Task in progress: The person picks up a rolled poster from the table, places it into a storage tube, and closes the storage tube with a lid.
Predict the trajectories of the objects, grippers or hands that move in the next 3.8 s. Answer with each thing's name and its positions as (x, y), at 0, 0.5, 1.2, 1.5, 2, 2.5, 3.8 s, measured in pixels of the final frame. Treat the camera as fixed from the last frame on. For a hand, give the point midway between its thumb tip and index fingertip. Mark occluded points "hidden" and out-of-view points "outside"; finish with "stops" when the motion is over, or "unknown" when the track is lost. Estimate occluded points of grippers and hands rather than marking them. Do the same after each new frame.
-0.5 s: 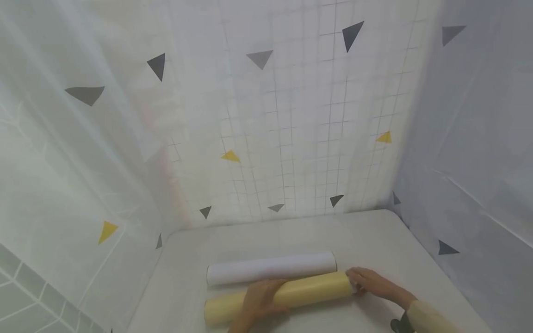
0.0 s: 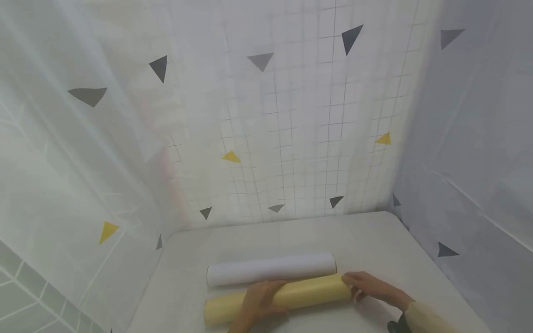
round gold metal lid: (403, 327) (403, 327) (403, 327) (403, 327) (409, 329) (387, 314) (380, 297)
right hand: (348, 280) (361, 284) (394, 305) (393, 309) (394, 311) (385, 301) (382, 300)

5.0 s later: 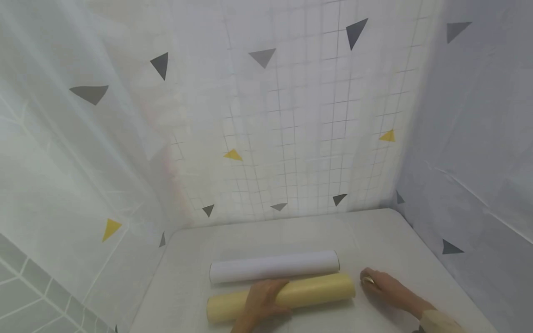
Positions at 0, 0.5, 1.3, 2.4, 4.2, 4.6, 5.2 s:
yellow storage tube: (281, 296) (285, 296) (286, 296) (286, 296) (287, 297) (289, 299) (291, 305)
left hand: (295, 297) (297, 296) (299, 297) (300, 296) (302, 296) (304, 299) (306, 305)
right hand: (368, 283) (360, 278) (353, 271) (346, 271) unknown

